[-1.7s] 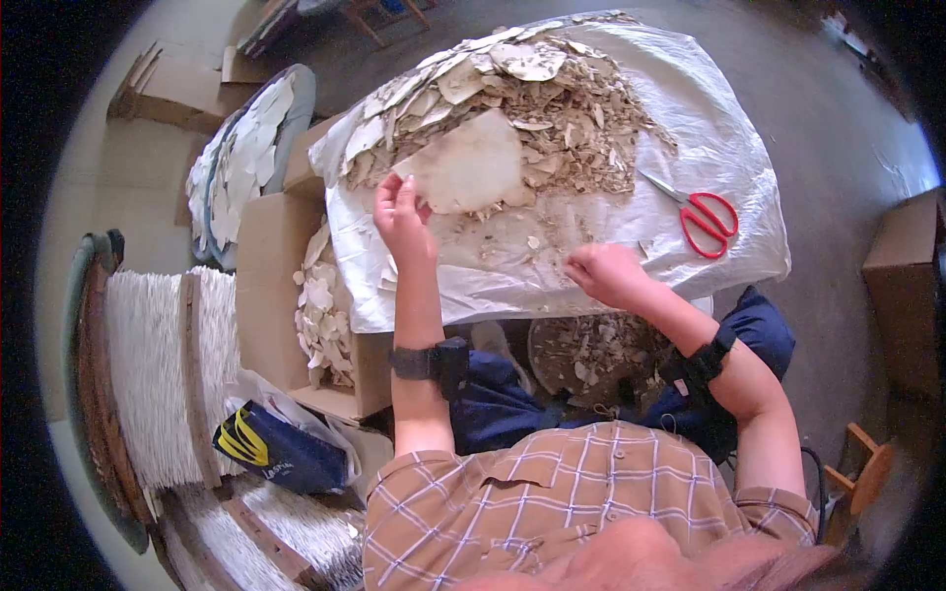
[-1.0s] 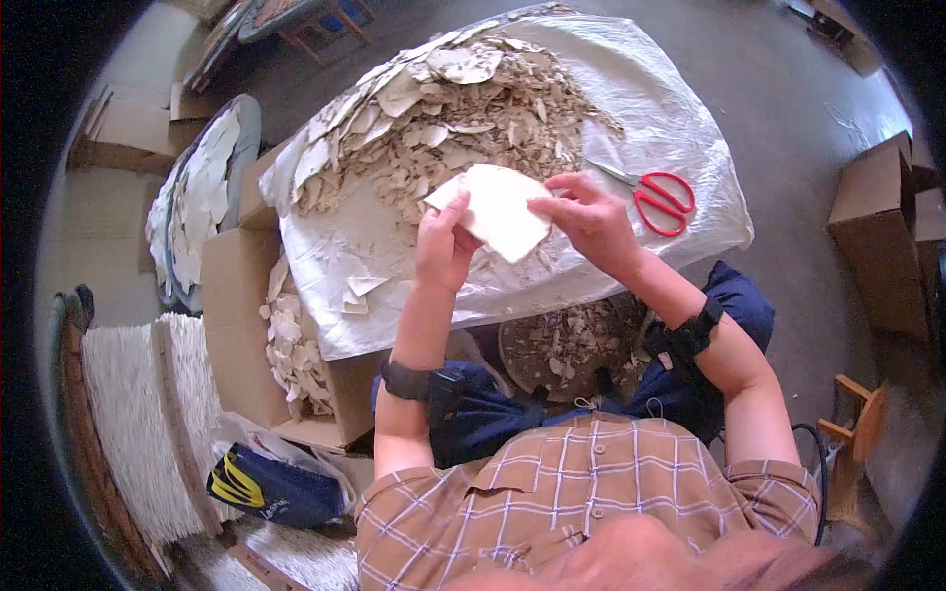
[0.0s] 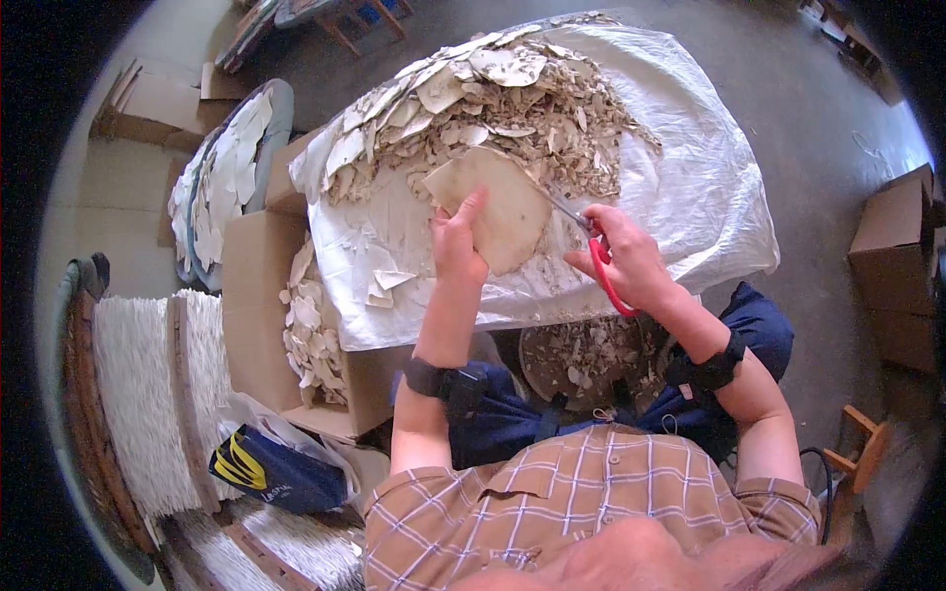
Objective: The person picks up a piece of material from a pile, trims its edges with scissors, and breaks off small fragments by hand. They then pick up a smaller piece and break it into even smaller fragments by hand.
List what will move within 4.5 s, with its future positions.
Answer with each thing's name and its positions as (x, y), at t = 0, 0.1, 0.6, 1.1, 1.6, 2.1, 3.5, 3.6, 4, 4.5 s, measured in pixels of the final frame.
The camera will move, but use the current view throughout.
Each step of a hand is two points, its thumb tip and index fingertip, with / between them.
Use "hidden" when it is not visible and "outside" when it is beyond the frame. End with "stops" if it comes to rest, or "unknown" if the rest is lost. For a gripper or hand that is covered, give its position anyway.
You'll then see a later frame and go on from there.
red-handled scissors: (594, 244) (589, 239) (590, 249) (595, 242) (598, 243) (596, 242) (606, 207) (605, 209) (593, 226) (598, 227)
large cream-colored dried slice: (495, 207) (495, 207) (505, 211) (514, 216) (519, 221) (520, 227) (521, 219) (488, 185) stops
left hand: (481, 190)/(468, 179) (484, 190)/(472, 178) (493, 193)/(480, 178) (499, 198)/(490, 182) (506, 202)/(501, 186) (514, 212)/(514, 193) (494, 209)/(496, 197) (452, 189)/(453, 181) stops
right hand: (573, 255)/(591, 215) (567, 256)/(586, 215) (568, 259)/(586, 219) (575, 252)/(597, 218) (573, 255)/(597, 225) (572, 252)/(593, 221) (579, 215)/(582, 203) (579, 210)/(584, 201) (568, 238)/(584, 199) (573, 244)/(592, 200)

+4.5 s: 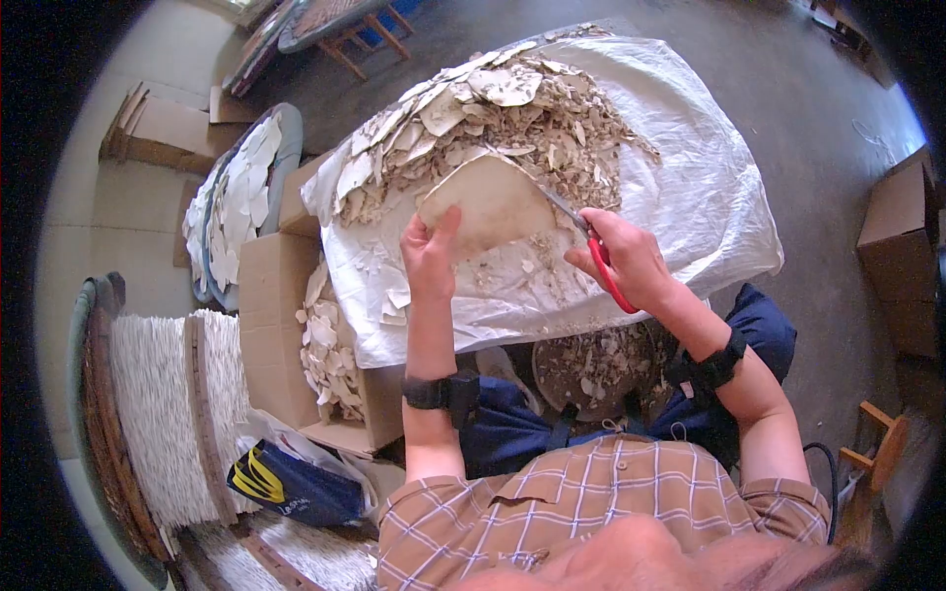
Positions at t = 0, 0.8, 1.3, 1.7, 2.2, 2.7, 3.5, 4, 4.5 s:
large cream-colored dried slice: (488, 202) (499, 210) (491, 207) (513, 220) (491, 198) (490, 198) (490, 202) (496, 234) (492, 252)
left hand: (453, 211)/(451, 199) (462, 213)/(461, 202) (455, 212)/(455, 202) (481, 221)/(480, 207) (459, 208)/(459, 198) (456, 208)/(455, 197) (456, 210)/(453, 203) (469, 228)/(468, 212) (465, 245)/(466, 228)
right hand: (571, 258)/(588, 215) (572, 253)/(592, 234) (574, 254)/(590, 217) (575, 257)/(593, 217) (575, 248)/(594, 219) (575, 256)/(593, 222) (564, 245)/(589, 240) (573, 253)/(589, 220) (570, 271)/(582, 232)

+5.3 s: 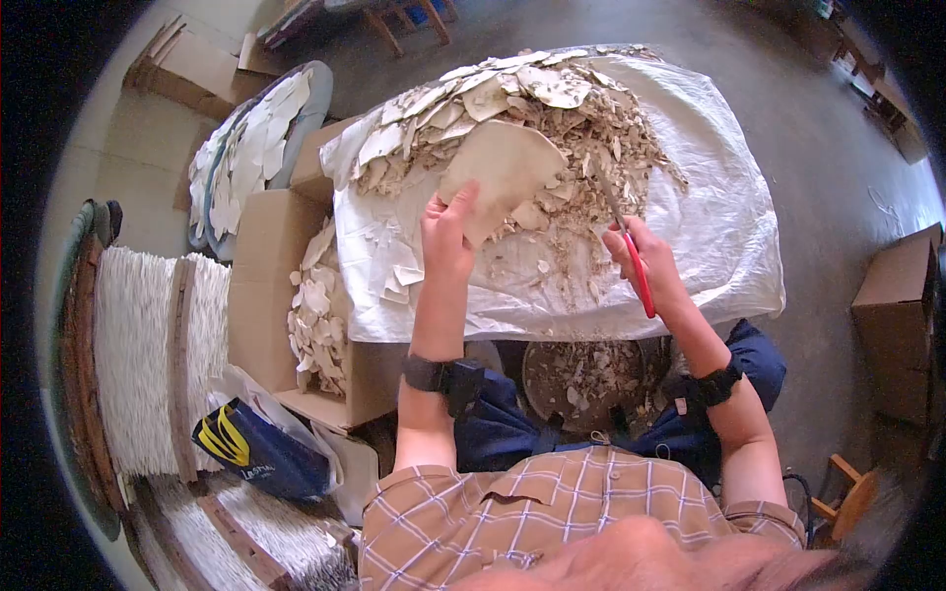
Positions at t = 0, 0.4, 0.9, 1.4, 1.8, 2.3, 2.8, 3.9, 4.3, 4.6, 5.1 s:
red-handled scissors: (627, 244) (590, 254) (591, 268) (595, 271) (603, 277) (584, 271) (584, 279) (565, 269) (571, 275) (572, 275) (580, 266)
large cream-colored dried slice: (500, 173) (493, 164) (507, 184) (509, 183) (508, 188) (500, 187) (410, 159) (492, 169) (497, 176) (496, 174) (464, 160)
left hand: (473, 185)/(470, 176) (460, 174)/(454, 167) (478, 182)/(478, 172) (477, 184)/(476, 173) (479, 183)/(479, 173) (472, 182)/(474, 174) (385, 171)/(385, 166) (471, 170)/(473, 167) (475, 172)/(470, 170) (475, 174)/(467, 174) (442, 168)/(440, 167)
right hand: (604, 240)/(620, 236) (576, 260)/(579, 247) (573, 275)/(582, 273) (576, 272)/(588, 262) (575, 280)/(596, 267) (570, 278)/(590, 264) (564, 289)/(569, 276) (548, 282)/(567, 259) (555, 282)/(572, 261) (558, 279)/(575, 263) (575, 276)/(589, 261)

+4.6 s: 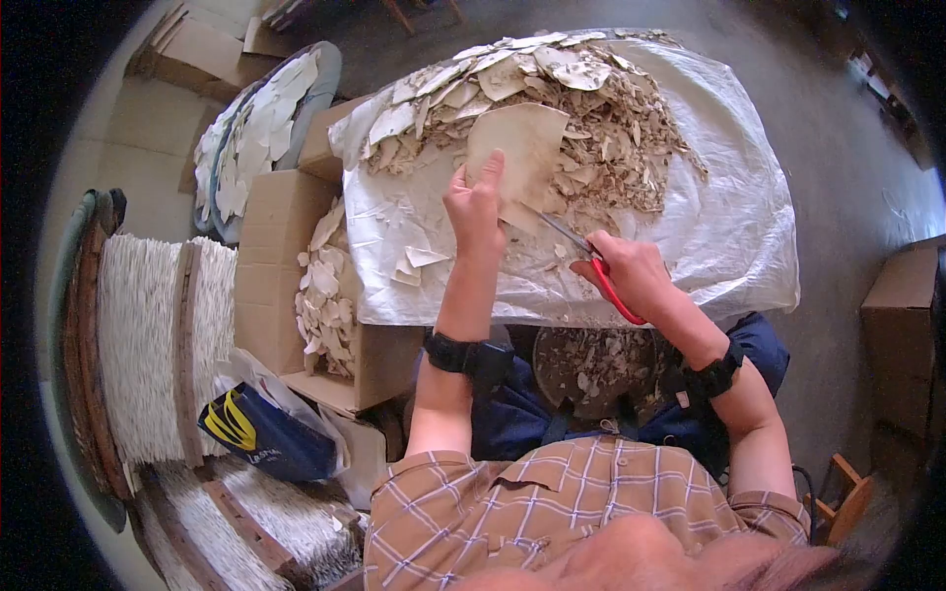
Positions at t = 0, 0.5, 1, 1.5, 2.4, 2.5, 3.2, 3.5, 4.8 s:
red-handled scissors: (594, 262) (602, 253) (636, 255) stops
large cream-colored dried slice: (516, 155) (483, 140) (556, 160) (582, 168) (564, 161) (520, 148) (597, 200) (607, 174) (599, 177)
narrow cream-colored strip: hidden (497, 206) (555, 235) (571, 254) (560, 257) (535, 234) (529, 274) (532, 250) (541, 184)
left hand: (494, 154)/(486, 154) (460, 147)/(458, 146) (532, 166)/(530, 164) (579, 195)/(573, 183) (562, 186)/(564, 186) (531, 173)/(538, 178) (582, 216)/(580, 206) (549, 179)/(554, 188) (536, 167)/(539, 165)
right hand: (578, 265)/(596, 249) (595, 263)/(609, 248) (595, 218)/(595, 208) (594, 207)/(595, 210) (601, 203)/(590, 208) (599, 206)/(591, 211) (650, 175)/(624, 189) (636, 184)/(625, 180) (618, 193)/(625, 156)

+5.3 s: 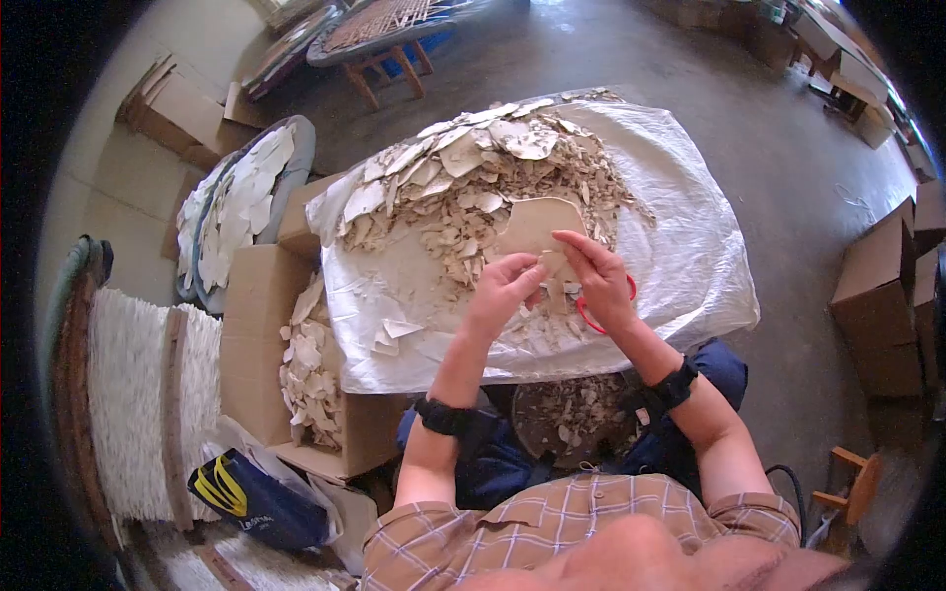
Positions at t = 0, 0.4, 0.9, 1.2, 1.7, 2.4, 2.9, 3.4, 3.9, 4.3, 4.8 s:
red-handled scissors: (594, 301) (594, 301) (594, 301) (594, 301) (594, 301) (589, 297) (590, 282) (567, 289) (558, 293) (567, 292) (564, 285)
large cream-colored dried slice: (541, 230) (549, 228) (542, 224) (548, 235) (567, 236) (487, 253) (462, 254) (494, 252) (490, 257) (479, 256) (490, 249)
narrow cream-colored strip: (540, 267) (517, 261) (508, 243) (480, 237) (504, 260) hidden hidden hidden hidden hidden hidden
left hand: (540, 265)/(547, 269) (531, 259)/(522, 243) (517, 248)/(524, 238) (478, 240)/(484, 237) (489, 274)/(468, 247) (463, 248)/(461, 242) (441, 236)/(438, 230) (471, 233)/(474, 226) (468, 238)/(470, 233) (462, 239)/(463, 233) (470, 242)/(469, 232)
right hand: (566, 252)/(559, 236) (565, 253)/(560, 249) (563, 252)/(558, 243) (574, 250)/(574, 221) (599, 244)/(596, 221) (597, 307)/(595, 286) (604, 288)/(601, 269) (547, 299)/(565, 269) (537, 296)/(556, 274) (544, 294)/(563, 282) (544, 291)/(565, 265)

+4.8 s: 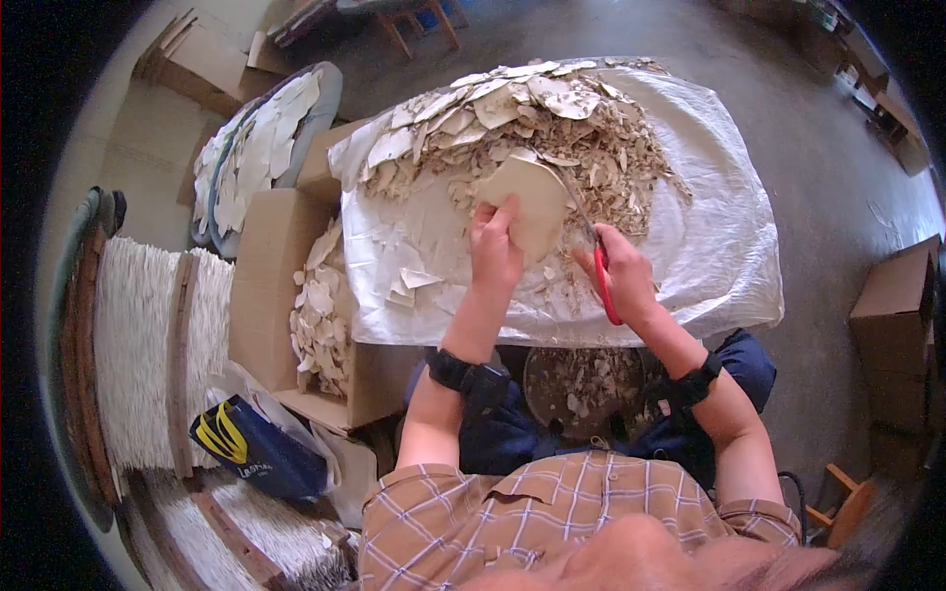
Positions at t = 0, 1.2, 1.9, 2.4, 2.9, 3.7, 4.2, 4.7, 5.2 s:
red-handled scissors: (599, 251) (599, 283) (598, 259) (617, 250) (622, 253) (635, 257) (646, 259) (602, 279) (601, 284)
large cream-colored dried slice: (525, 204) (521, 266) (505, 177) (541, 194) (525, 216) (325, 247) stops
narrow cream-colored strip: hidden hidden hidden hidden hidden hidden (520, 225) (539, 218) (540, 222)
left hand: (502, 195)/(501, 184) (528, 256)/(527, 249) (481, 192)/(479, 185) (527, 215)/(529, 193) (506, 213)/(504, 214) (502, 253)/(493, 244) (527, 248)/(513, 232) (531, 219)/(532, 212) (533, 219)/(536, 212)
right hand: (576, 255)/(600, 230) (584, 295)/(599, 268) (579, 259)/(591, 245) (598, 237)/(599, 246) (607, 231)/(606, 250) (636, 262)/(644, 246) (632, 260)/(651, 248) (584, 286)/(600, 269) (582, 289)/(600, 270)

